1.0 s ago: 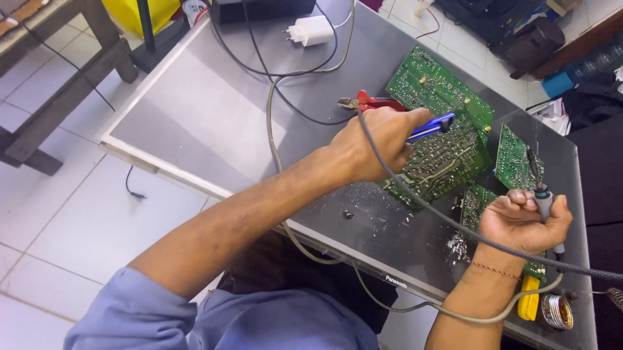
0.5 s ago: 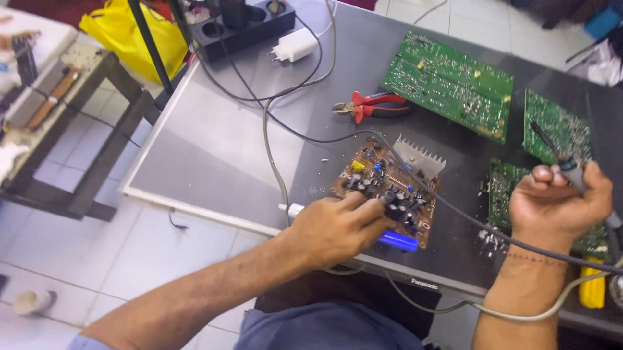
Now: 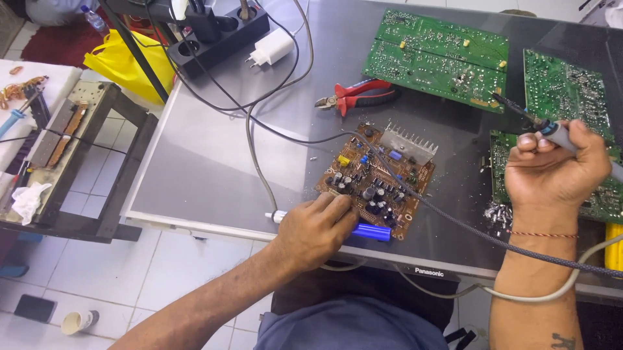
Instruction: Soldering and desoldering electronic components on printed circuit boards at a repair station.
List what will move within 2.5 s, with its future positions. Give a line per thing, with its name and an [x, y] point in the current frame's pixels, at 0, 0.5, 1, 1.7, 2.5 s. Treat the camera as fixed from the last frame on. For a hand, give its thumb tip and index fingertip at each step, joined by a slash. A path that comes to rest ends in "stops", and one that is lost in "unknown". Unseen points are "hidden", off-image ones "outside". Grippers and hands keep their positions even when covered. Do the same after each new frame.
green and brown circuit board with heatsink: [378, 182] [377, 180] [398, 183] [376, 162] [398, 172]
blue desoldering pump: [336, 227] [329, 224] [333, 202] [304, 131] [318, 141]
gray soldering iron: [563, 137] [552, 138] [549, 140] [540, 137] [517, 137]
left hand: [348, 208]/[351, 212] [343, 207]/[351, 198] [355, 189]/[355, 174] [335, 143]/[323, 156] [348, 160]/[342, 165]
right hand: [573, 128]/[565, 132] [562, 131]/[554, 134] [559, 130]/[549, 134] [551, 128]/[540, 130] [520, 128]/[515, 130]

